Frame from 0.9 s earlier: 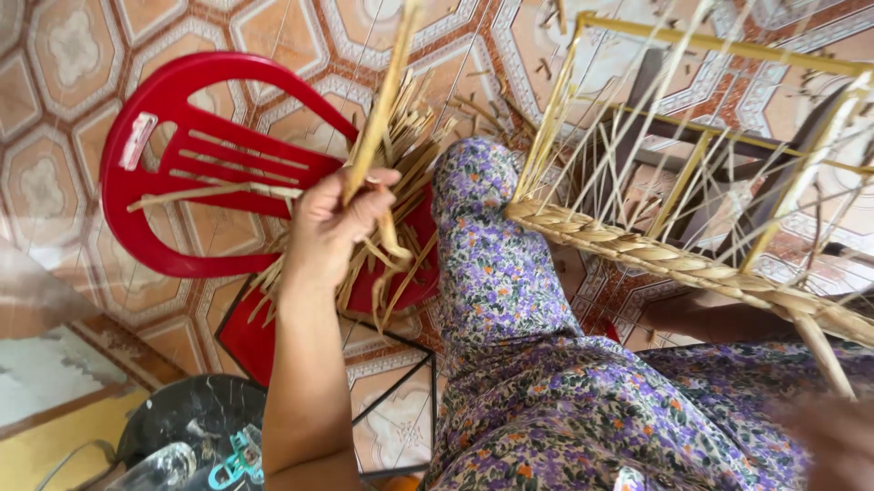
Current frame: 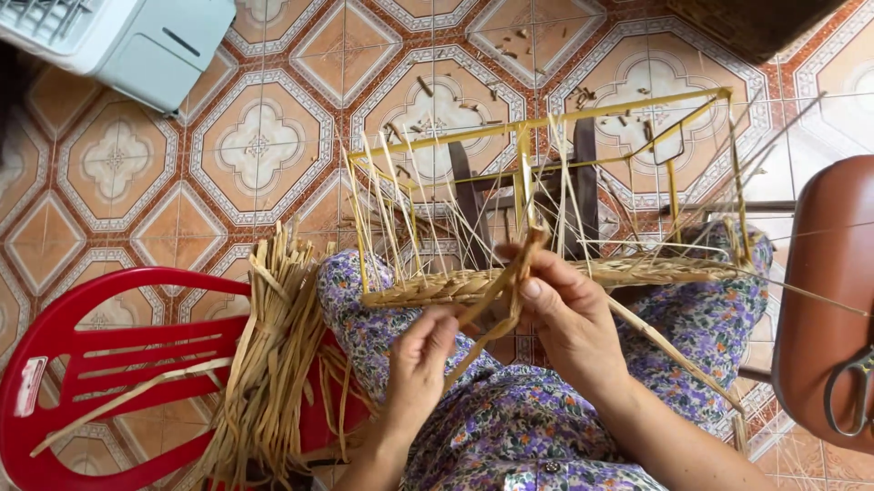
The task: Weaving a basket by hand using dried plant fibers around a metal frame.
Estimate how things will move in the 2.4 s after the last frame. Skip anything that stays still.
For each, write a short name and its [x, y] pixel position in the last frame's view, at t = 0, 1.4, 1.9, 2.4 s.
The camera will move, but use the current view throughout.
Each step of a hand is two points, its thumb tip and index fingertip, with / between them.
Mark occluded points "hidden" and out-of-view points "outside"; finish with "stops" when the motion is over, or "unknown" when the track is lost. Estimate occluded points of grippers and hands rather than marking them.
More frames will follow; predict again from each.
dried plant fiber strand: [511, 284] [521, 272] [583, 284] [864, 407]
left hand: [448, 324]/[467, 324] [507, 277]/[511, 268] [574, 305]/[575, 277] [562, 296]/[564, 278]
right hand: [527, 291]/[508, 246] [516, 293]/[510, 247] [585, 292]/[586, 273] [734, 347]/[712, 322]

